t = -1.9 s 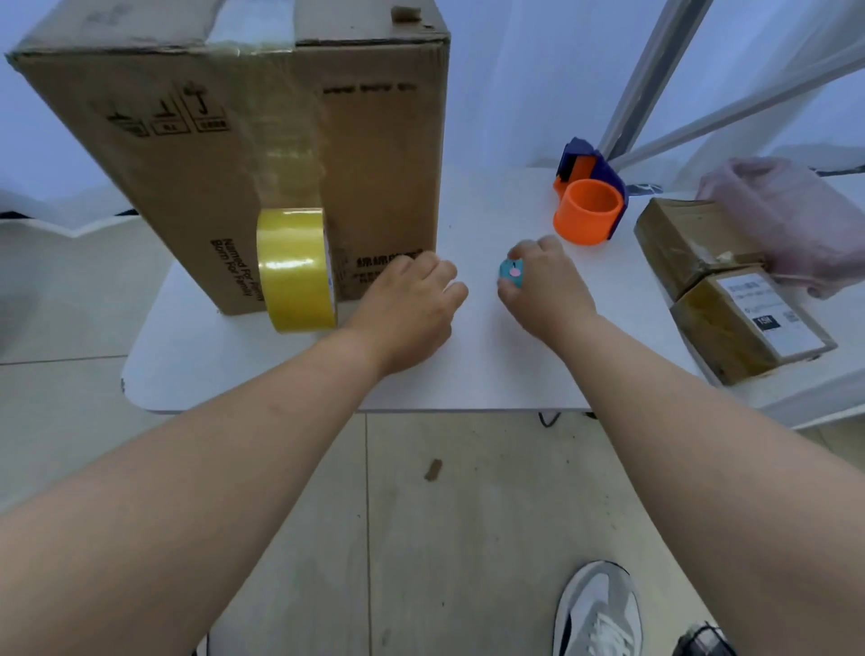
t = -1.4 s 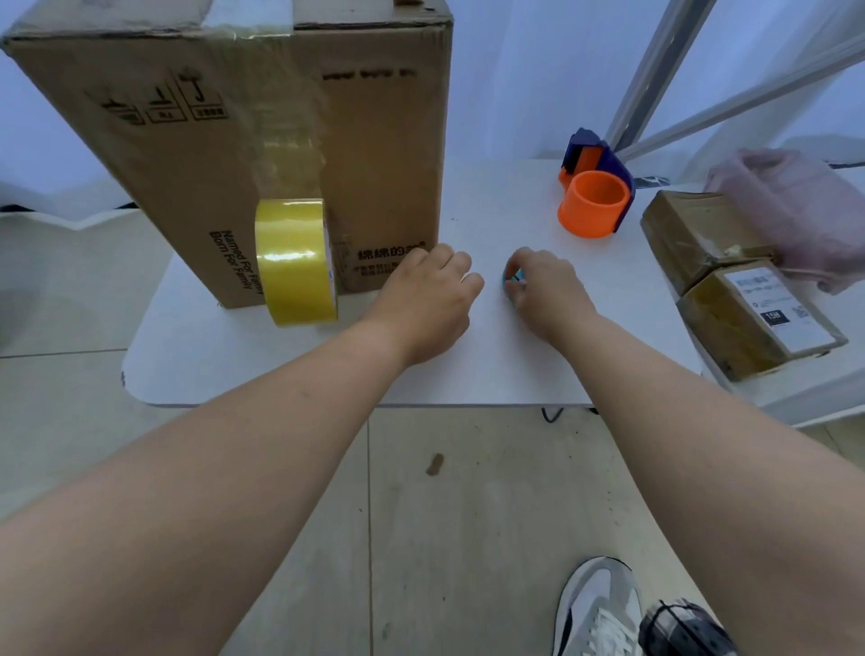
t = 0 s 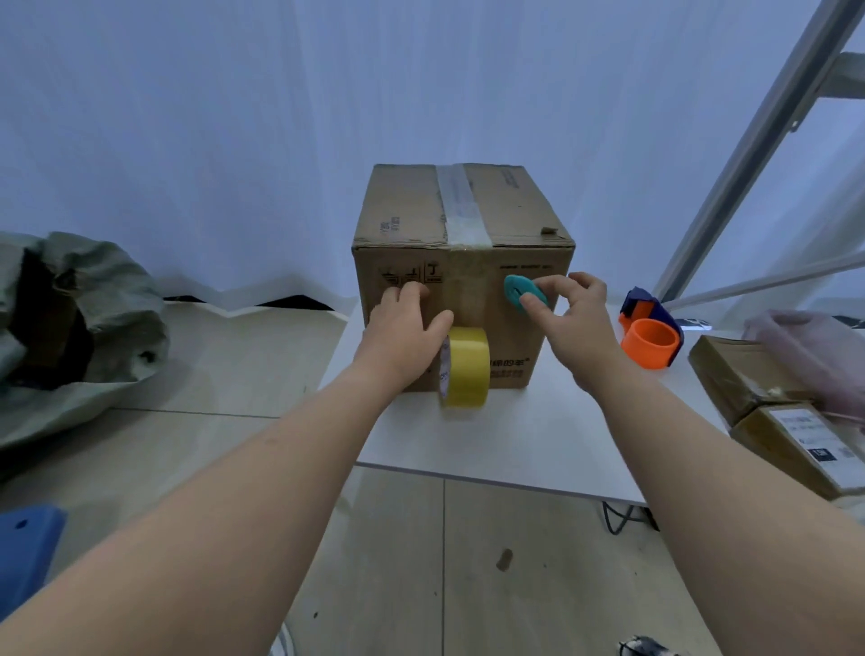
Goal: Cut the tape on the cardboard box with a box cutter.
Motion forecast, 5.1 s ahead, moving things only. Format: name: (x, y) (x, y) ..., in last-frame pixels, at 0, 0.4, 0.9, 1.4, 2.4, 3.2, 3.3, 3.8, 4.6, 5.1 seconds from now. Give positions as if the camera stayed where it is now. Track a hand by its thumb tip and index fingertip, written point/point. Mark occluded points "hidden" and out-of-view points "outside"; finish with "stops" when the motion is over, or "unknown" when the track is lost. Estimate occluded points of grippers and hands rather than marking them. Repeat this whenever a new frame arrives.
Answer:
small teal box cutter: (524, 292) (513, 312) (470, 303) (480, 311) (472, 307) (469, 314) (469, 313) (453, 315) (443, 320) (435, 321)
roll of yellowish packing tape: (464, 367) (442, 374) (432, 382) (429, 383) (428, 383) (428, 383) (428, 383) (430, 384) (426, 386) (427, 390)
left hand: (447, 308)/(426, 286) (457, 315)/(444, 322) (444, 321)/(434, 328) (438, 324)/(430, 328) (435, 323)/(428, 324) (425, 320)/(426, 322) stops
right hand: (523, 294)/(524, 284) (511, 309)/(512, 303) (464, 302)/(467, 290) (477, 310)/(482, 293) (472, 302)/(476, 283) (469, 313)/(462, 284) (471, 311)/(463, 291) (453, 315)/(449, 295) (445, 325)/(443, 308) (443, 329)/(438, 307)

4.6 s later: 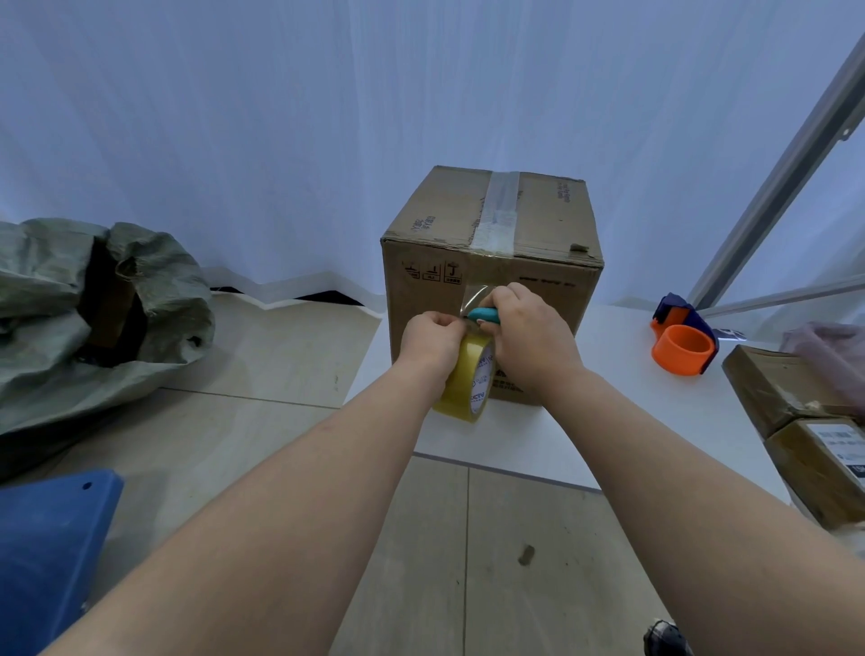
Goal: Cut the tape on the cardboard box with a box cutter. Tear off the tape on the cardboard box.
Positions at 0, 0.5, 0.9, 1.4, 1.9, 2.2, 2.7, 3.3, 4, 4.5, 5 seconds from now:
small teal box cutter: (484, 315) (477, 315) (481, 317) (521, 324) (618, 372) (690, 401) (688, 430) (686, 450) stops
roll of yellowish packing tape: (466, 376) (467, 381) (468, 379) (458, 391) (543, 431) (652, 428) (632, 386) (634, 401) (619, 397) stops
left hand: (468, 315)/(464, 319) (465, 317)/(465, 321) (464, 316)/(465, 322) (456, 329)/(455, 334) (564, 395)/(559, 380) (655, 416)/(657, 395) (615, 401)/(645, 394) (618, 409)/(666, 391) (523, 365)/(529, 354) (465, 321)/(445, 316) (444, 286)/(411, 260)
right hand: (486, 320)/(485, 303) (485, 323)/(480, 302) (488, 328)/(481, 302) (514, 324)/(513, 314) (616, 377)/(617, 361) (691, 401)/(694, 390) (693, 422)/(701, 412) (691, 440)/(703, 438) (613, 305)/(618, 316) (518, 333)/(509, 325) (505, 337)/(496, 317)

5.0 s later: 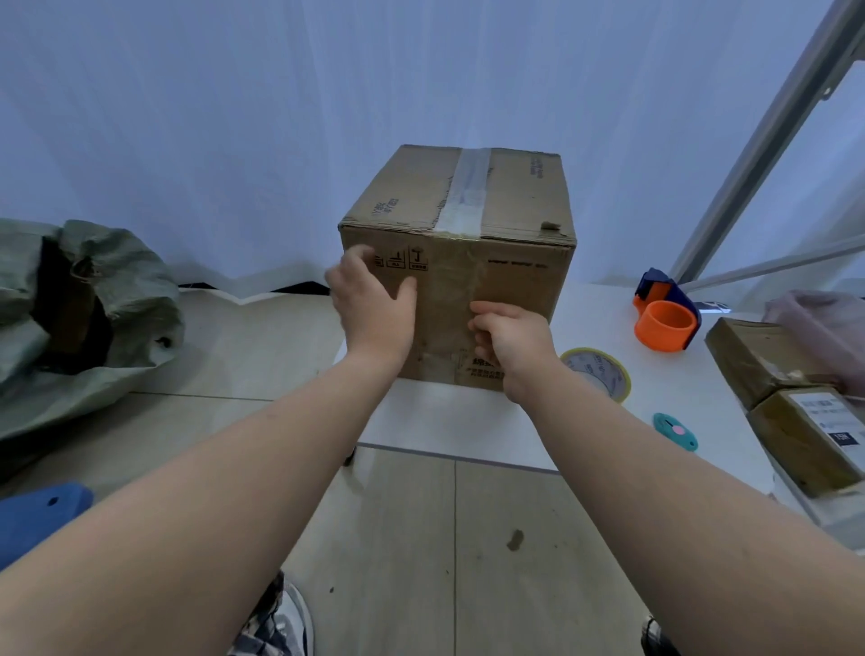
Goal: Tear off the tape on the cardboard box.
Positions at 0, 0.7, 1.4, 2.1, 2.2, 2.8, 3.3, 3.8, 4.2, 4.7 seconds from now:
large taped cardboard box: (458, 262) (480, 260) stops
left hand: (410, 273)/(373, 247) (420, 291)/(384, 273) (457, 294)/(453, 218) (444, 296)/(462, 228) (442, 295)/(461, 226) (452, 261)/(471, 214) (505, 246)/(504, 223) (510, 262)/(499, 230) (516, 248)/(498, 232) (513, 268)/(496, 231)
right hand: (478, 325)/(467, 304) (493, 297)/(492, 301) (500, 309)/(502, 312) (491, 304)/(519, 293) (492, 307)/(518, 293) (511, 313)/(503, 310) (496, 290)/(498, 310) (494, 291)/(510, 319) (492, 289)/(505, 320) (497, 295)/(513, 321)

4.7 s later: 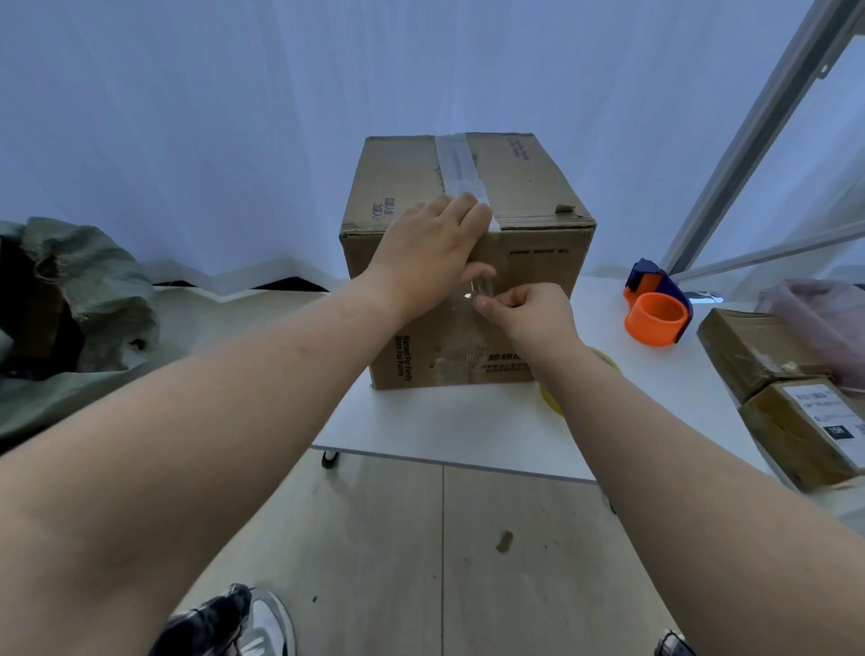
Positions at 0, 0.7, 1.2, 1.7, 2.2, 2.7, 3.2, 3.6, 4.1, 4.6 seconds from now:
large taped cardboard box: (462, 256) (462, 256) (462, 256) (462, 256) (462, 256) (462, 256) (462, 256) (449, 246) (398, 259) (396, 257)
left hand: (491, 262)/(473, 223) (471, 282)/(455, 218) (477, 300)/(453, 223) (463, 273)/(440, 217) (452, 316)/(438, 219) (493, 253)/(479, 183) (495, 226)/(486, 217) (468, 262)/(465, 193) (404, 243)/(397, 225) (404, 289)/(402, 217)
right hand: (476, 292)/(493, 319) (469, 294)/(477, 315) (503, 274)/(515, 287) (480, 251)/(492, 214) (476, 312)/(501, 215) (489, 284)/(492, 210) (510, 263)/(496, 201) (515, 245)/(519, 200) (464, 256)/(463, 218) (464, 296)/(465, 223)

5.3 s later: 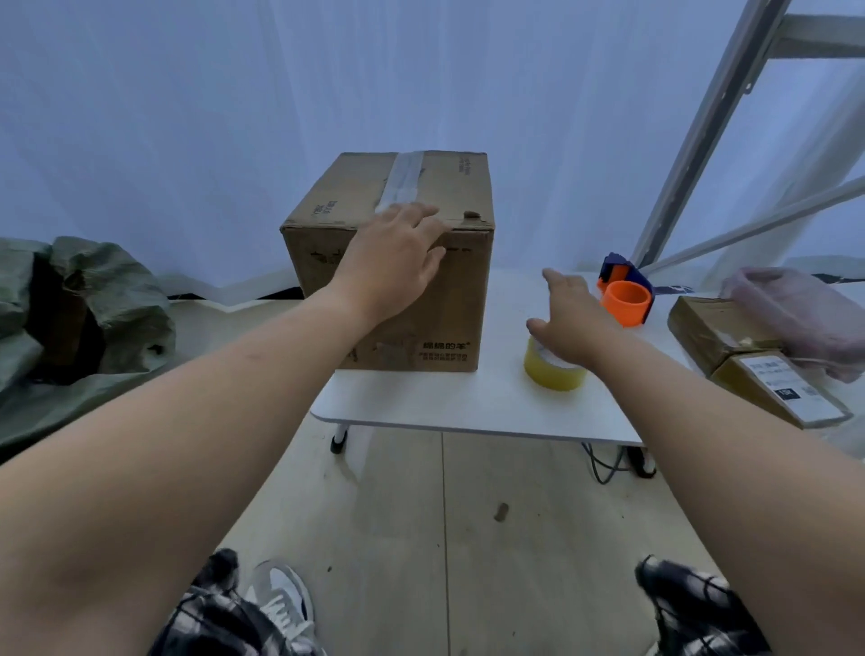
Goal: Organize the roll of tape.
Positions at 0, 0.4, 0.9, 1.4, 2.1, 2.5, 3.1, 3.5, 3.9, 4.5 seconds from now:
roll of yellowish packing tape: (556, 361) (556, 361) (561, 358) (539, 325) (525, 320) (544, 317) (544, 297) (538, 338) (515, 346) (525, 338)
left hand: (441, 244)/(444, 218) (539, 323)/(545, 312) (563, 381)/(556, 374) (559, 321)/(547, 323) (547, 294)/(541, 298) (557, 298)/(559, 296) (558, 302)/(547, 283) (562, 323)/(542, 312) (549, 320)/(523, 317) (550, 317)/(528, 337)
right hand: (531, 319)/(547, 265) (602, 345)/(617, 307) (580, 393)/(596, 341) (564, 314)/(569, 306) (565, 281)/(566, 259) (578, 270)/(578, 278) (581, 274)/(581, 281) (575, 306)/(572, 305) (558, 309)/(559, 312) (542, 276)/(560, 282)

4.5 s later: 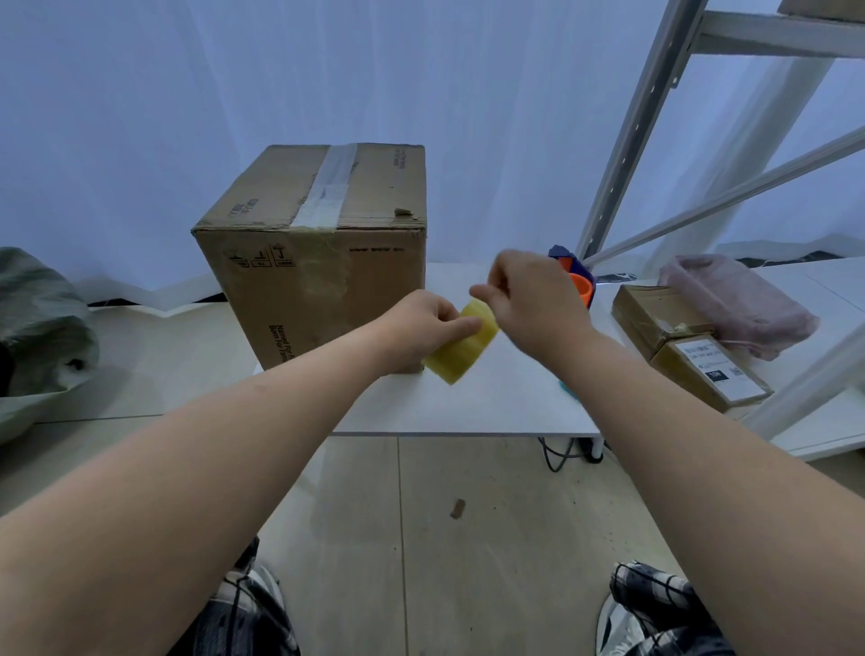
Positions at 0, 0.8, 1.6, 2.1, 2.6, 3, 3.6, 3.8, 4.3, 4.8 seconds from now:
roll of yellowish packing tape: (461, 341) (474, 381) (469, 379) (448, 375) (460, 367) (454, 348) (471, 352) (457, 346) (459, 351) (476, 341)
left hand: (486, 318)/(466, 339) (495, 317)/(495, 320) (489, 313)/(476, 303) (477, 299)/(474, 298) (487, 311)/(484, 294) (481, 293)/(474, 291) (479, 279)/(480, 268) (466, 277)/(465, 277) (468, 279)/(466, 279) (474, 289)/(474, 267)
right hand: (474, 277)/(492, 282) (492, 286)/(495, 289) (481, 319)/(480, 319) (482, 309)/(478, 312) (494, 291)/(495, 286) (488, 284)/(486, 287) (493, 279)/(491, 275) (478, 291)/(474, 283) (476, 284)/(471, 290) (496, 280)/(487, 269)

